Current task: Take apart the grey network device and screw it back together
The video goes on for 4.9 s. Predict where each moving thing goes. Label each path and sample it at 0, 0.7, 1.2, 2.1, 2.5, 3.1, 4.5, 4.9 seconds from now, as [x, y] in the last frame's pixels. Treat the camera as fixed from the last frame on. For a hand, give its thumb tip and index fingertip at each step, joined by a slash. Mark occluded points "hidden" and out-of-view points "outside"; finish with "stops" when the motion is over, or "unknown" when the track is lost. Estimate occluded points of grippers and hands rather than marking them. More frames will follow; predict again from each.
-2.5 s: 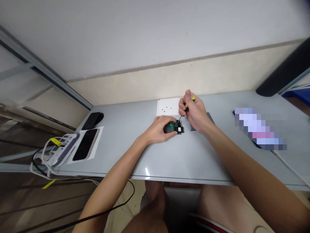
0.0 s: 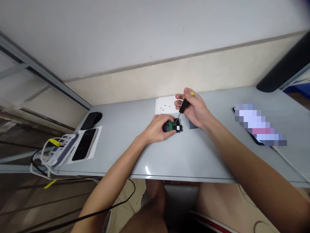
black and yellow screwdriver: [185, 105] [185, 105] [186, 104] [185, 106] [180, 111] [185, 110] [185, 99] [182, 101]
left hand: [175, 131]/[174, 124] [175, 131]/[173, 127] [176, 131]/[173, 127] [175, 132]/[173, 126] [178, 136]/[176, 128] [179, 136]/[176, 131] [166, 116]/[166, 115] [165, 116]/[166, 116]
right hand: [184, 87]/[186, 98] [183, 85]/[182, 96] [190, 81]/[185, 97] [179, 89]/[185, 99] [175, 97]/[180, 106] [179, 91]/[187, 99] [187, 83]/[186, 95] [183, 85]/[183, 96]

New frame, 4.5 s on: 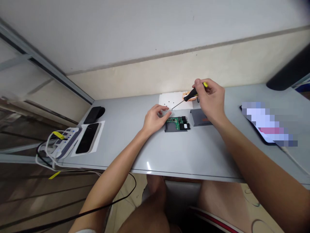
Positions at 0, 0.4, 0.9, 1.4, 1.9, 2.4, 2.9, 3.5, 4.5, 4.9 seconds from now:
black and yellow screwdriver: [191, 95] [189, 97] [185, 101] [183, 102] [183, 103] [173, 101] [174, 105] [178, 102] [176, 100] [178, 102]
left hand: [169, 112]/[169, 111] [169, 112]/[170, 113] [161, 113]/[166, 114] [164, 116]/[166, 120] [164, 118]/[167, 121] stops
right hand: [195, 77]/[193, 90] [191, 79]/[189, 91] [186, 85]/[185, 96] [181, 89]/[183, 99] [180, 90]/[182, 100] [166, 89]/[166, 95] [165, 92]/[169, 98] [183, 76]/[177, 94] [183, 74]/[175, 91] [180, 75]/[177, 91]

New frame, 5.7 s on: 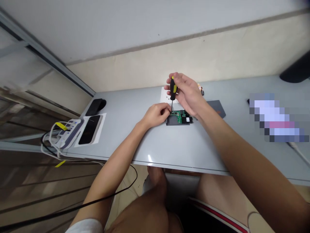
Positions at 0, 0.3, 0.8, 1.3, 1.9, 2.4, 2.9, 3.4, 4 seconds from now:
black and yellow screwdriver: [173, 91] [178, 88] [179, 88] [180, 89] [217, 78] [211, 108] [199, 100] [204, 85] [199, 89]
network device base with green circuit board: [179, 118] [179, 117] [179, 118] [180, 118] [178, 117] [182, 116] [183, 118] [186, 115] [179, 112]
grey network device cover: [214, 109] [214, 109] [214, 109] [214, 109] [214, 109] [200, 115] [186, 115] [188, 113] [179, 105]
left hand: [166, 111]/[170, 115] [166, 111]/[170, 114] [166, 111]/[170, 115] [166, 111]/[170, 115] [171, 120]/[175, 107] [176, 125]/[179, 105] [180, 129]/[182, 106] [180, 119]/[180, 110] [174, 109]/[173, 109]
right hand: [173, 70]/[171, 79] [178, 64]/[173, 77] [179, 62]/[177, 77] [180, 60]/[175, 78] [201, 89]/[197, 83] [204, 123]/[196, 113] [184, 106]/[184, 101] [212, 70]/[208, 85] [203, 75]/[201, 87]

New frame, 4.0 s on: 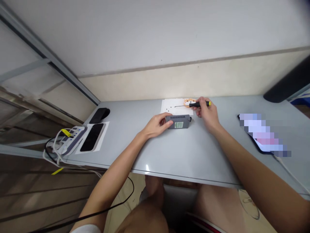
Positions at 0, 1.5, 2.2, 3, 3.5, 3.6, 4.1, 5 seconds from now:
black and yellow screwdriver: [195, 105] [192, 106] [196, 105] [202, 107] [200, 107] [200, 108] [193, 105] [191, 105]
network device base with green circuit board: [178, 124] [178, 123] [170, 122] [174, 123] [174, 123] [174, 123] [174, 122] [175, 121]
grey network device cover: [178, 118] [179, 118] [171, 116] [177, 119] [177, 120] [177, 120] [177, 118] [176, 127]
left hand: [173, 121]/[172, 121] [170, 121]/[168, 123] [160, 119]/[161, 120] [173, 119]/[176, 120] [174, 119]/[176, 119] [174, 120]/[177, 119] [170, 120]/[175, 118] [169, 117]/[167, 116]
right hand: [198, 95]/[197, 103] [192, 98]/[192, 105] [202, 93]/[196, 104] [204, 94]/[203, 105] [203, 95]/[202, 105] [203, 96]/[202, 105] [196, 97]/[193, 103] [193, 97]/[190, 105]

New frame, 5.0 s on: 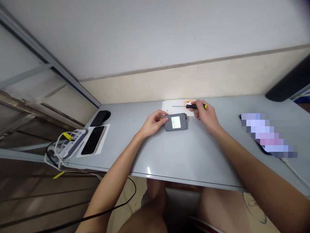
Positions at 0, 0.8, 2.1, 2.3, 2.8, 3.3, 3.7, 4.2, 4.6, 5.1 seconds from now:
black and yellow screwdriver: [192, 106] [195, 106] [190, 110] [191, 110] [191, 109] [191, 109] [191, 109] [192, 110] [188, 108] [185, 111]
network device base with green circuit board: [176, 122] [177, 125] [176, 120] [176, 120] [176, 120] [176, 120] [176, 120] [176, 120] [176, 120] [171, 118]
grey network device cover: [176, 128] [178, 131] [176, 122] [176, 121] [176, 122] [176, 121] [176, 121] [176, 122] [176, 122] [171, 119]
left hand: [169, 119]/[168, 117] [172, 135]/[174, 120] [161, 116]/[167, 118] [161, 115]/[167, 118] [160, 115]/[167, 117] [159, 116]/[167, 117] [159, 115]/[166, 116] [159, 116]/[167, 118] [160, 118]/[167, 117] [154, 116]/[162, 115]
right hand: [193, 98]/[191, 106] [199, 94]/[196, 104] [192, 102]/[191, 109] [192, 103]/[191, 109] [193, 103]/[192, 108] [193, 103]/[191, 108] [192, 103]/[191, 108] [193, 102]/[193, 108] [187, 103]/[186, 107] [184, 107]/[183, 110]

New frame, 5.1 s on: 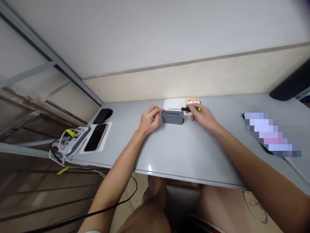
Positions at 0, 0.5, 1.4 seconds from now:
black and yellow screwdriver: [187, 109] [205, 105] [207, 105]
grey network device cover: [172, 118] [176, 118] [179, 118]
left hand: [156, 114]/[164, 113] [172, 119]/[177, 112] [174, 119]/[180, 112]
right hand: [186, 105]/[185, 108] [208, 97]/[210, 102] [211, 99]/[212, 101]

